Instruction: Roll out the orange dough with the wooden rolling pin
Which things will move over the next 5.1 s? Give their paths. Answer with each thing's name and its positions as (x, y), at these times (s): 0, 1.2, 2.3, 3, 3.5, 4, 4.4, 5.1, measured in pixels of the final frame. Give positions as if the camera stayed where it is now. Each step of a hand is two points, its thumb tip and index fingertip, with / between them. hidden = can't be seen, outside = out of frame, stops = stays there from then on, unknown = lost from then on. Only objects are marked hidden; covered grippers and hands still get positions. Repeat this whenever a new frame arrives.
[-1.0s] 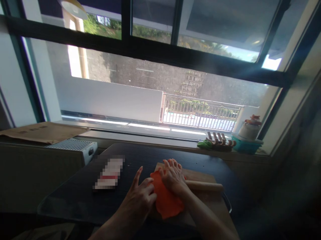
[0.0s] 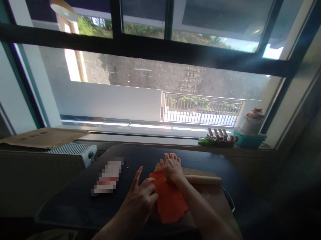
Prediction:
orange dough sheet: (168, 197) (167, 196) (170, 182) (169, 181) (173, 182) (172, 186) (167, 189) (167, 189)
wooden rolling pin: (193, 179) (193, 179) (202, 176) (205, 175) (192, 174) (193, 176) (195, 182) (195, 181)
left hand: (156, 198)/(156, 204) (157, 197)/(157, 202) (159, 172)/(160, 173) (154, 185)/(153, 169) (158, 189)/(160, 187) (160, 193)/(156, 195) (160, 197)/(157, 196) (159, 196)/(157, 197)
right hand: (161, 160)/(164, 155) (161, 159)/(165, 155) (186, 162)/(184, 167) (190, 161)/(188, 166) (172, 158)/(173, 158) (171, 160)/(172, 159) (169, 169)/(170, 165) (169, 167)/(170, 164)

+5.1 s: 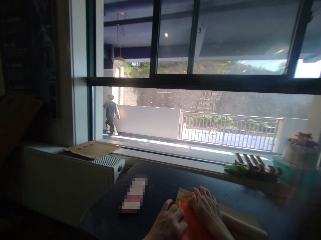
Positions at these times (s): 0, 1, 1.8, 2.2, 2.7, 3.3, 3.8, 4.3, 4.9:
orange dough sheet: (192, 222) (199, 230) (197, 219) (200, 220) (199, 223) (198, 227) (197, 225) (195, 223) (196, 228)
wooden rolling pin: (227, 220) (224, 211) (235, 208) (242, 220) (232, 220) (225, 217) (222, 208) stops
left hand: (184, 229)/(181, 230) (174, 229)/(184, 228) (181, 207)/(184, 209) (187, 227)/(184, 229) (189, 229)/(184, 238) (188, 235)/outside (186, 233)/(183, 239) (187, 230)/(182, 238) (186, 233)/outside
right hand: (194, 194)/(194, 189) (193, 185)/(194, 184) (210, 181)/(211, 187) (214, 192)/(215, 200) (203, 193)/(204, 200) (191, 185)/(191, 181) (186, 181)/(188, 178) unknown

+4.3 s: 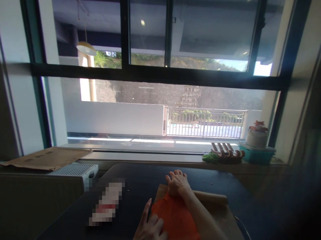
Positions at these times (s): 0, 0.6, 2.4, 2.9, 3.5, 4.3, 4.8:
orange dough sheet: (174, 217) (175, 222) (184, 204) (181, 212) (177, 223) (178, 226) (177, 225)
wooden rolling pin: (198, 196) (198, 195) (207, 194) (210, 195) (194, 201) (194, 202) (193, 199)
left hand: (166, 227)/(161, 236) (164, 231)/(162, 239) (160, 195)/(165, 200) unknown

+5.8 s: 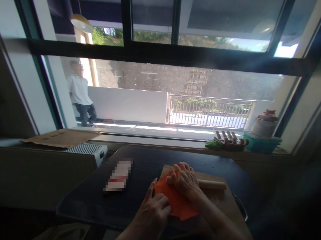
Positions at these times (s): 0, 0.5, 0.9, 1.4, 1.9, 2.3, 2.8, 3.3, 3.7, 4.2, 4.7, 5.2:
orange dough sheet: (176, 199) (175, 199) (178, 195) (176, 176) (173, 187) (177, 191) (180, 195) (179, 197) (182, 194) (182, 194) (183, 194) (181, 191)
wooden rolling pin: (197, 183) (196, 184) (192, 173) (206, 167) (206, 188) (203, 185) (202, 184) (202, 184) (201, 178) (201, 176) (201, 175) (208, 176)
left hand: (170, 211)/(169, 216) (169, 210)/(168, 215) (166, 204)/(166, 211) (165, 174)/(171, 173) (168, 194)/(169, 199) (171, 196)/(167, 203) (168, 196)/(168, 204) (169, 197)/(168, 205) (170, 198)/(167, 205) (170, 199)/(167, 205) (168, 196)/(168, 200) (171, 174)/(171, 175)
right hand: (172, 170)/(173, 167) (172, 172)/(172, 168) (174, 157)/(174, 162) (184, 150)/(185, 159) (178, 173)/(177, 179) (170, 174)/(170, 170) (171, 173)/(171, 167) (171, 169)/(173, 163) (172, 160)/(175, 155) (174, 158)/(176, 153) (175, 155)/(177, 151) (196, 162)/(198, 171)

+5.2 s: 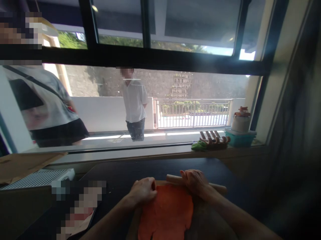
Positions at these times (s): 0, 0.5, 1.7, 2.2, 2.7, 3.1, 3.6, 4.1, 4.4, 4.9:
orange dough sheet: (167, 211) (160, 203) (163, 217) (164, 218) (165, 218) (163, 217) (163, 220) (163, 220) (166, 213) (164, 214)
wooden rolling pin: (196, 185) (203, 184) (186, 197) (185, 192) (184, 189) (183, 187) (183, 190) (184, 193) (184, 185) (182, 186)
left hand: (155, 192)/(154, 193) (143, 182)/(142, 178) (148, 224)/(144, 233) (148, 225)/(146, 232) (147, 228)/(146, 234) (147, 225)/(146, 232) (144, 223)/(147, 233) (145, 225)/(146, 235) (162, 233)/(156, 232) (172, 238)/(171, 235)
right hand: (182, 171)/(186, 180) (188, 171)/(190, 180) (161, 181)/(161, 177) (162, 178)/(164, 172) (162, 173)/(164, 167) (161, 173)/(164, 167) (160, 177)/(162, 171) (158, 182)/(160, 176) (162, 167)/(166, 176) (157, 174)/(163, 181)

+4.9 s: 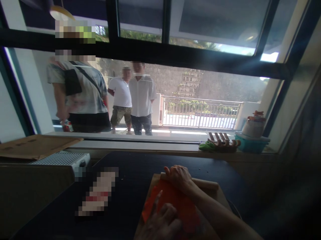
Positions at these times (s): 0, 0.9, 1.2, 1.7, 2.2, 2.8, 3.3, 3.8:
orange dough sheet: (172, 205) (171, 208) (172, 211) (172, 207) (173, 202) (174, 196) (172, 191) (170, 197)
wooden rolling pin: (190, 182) (188, 180) (188, 180) (186, 178) (186, 175) (184, 171) (200, 181) (201, 181)
left hand: (179, 228)/(178, 225) outside/(180, 229) outside/(181, 230) outside/(181, 226) outside/(181, 219) (171, 226)/(172, 203) (162, 203)/(162, 206) (164, 179)/(164, 175)
right hand: (166, 168)/(171, 175) (161, 169)/(167, 176) (162, 169)/(167, 176) (162, 168)/(167, 175) (162, 167)/(166, 173) (166, 161)/(169, 169) (171, 161)/(171, 164) (175, 158)/(177, 165)

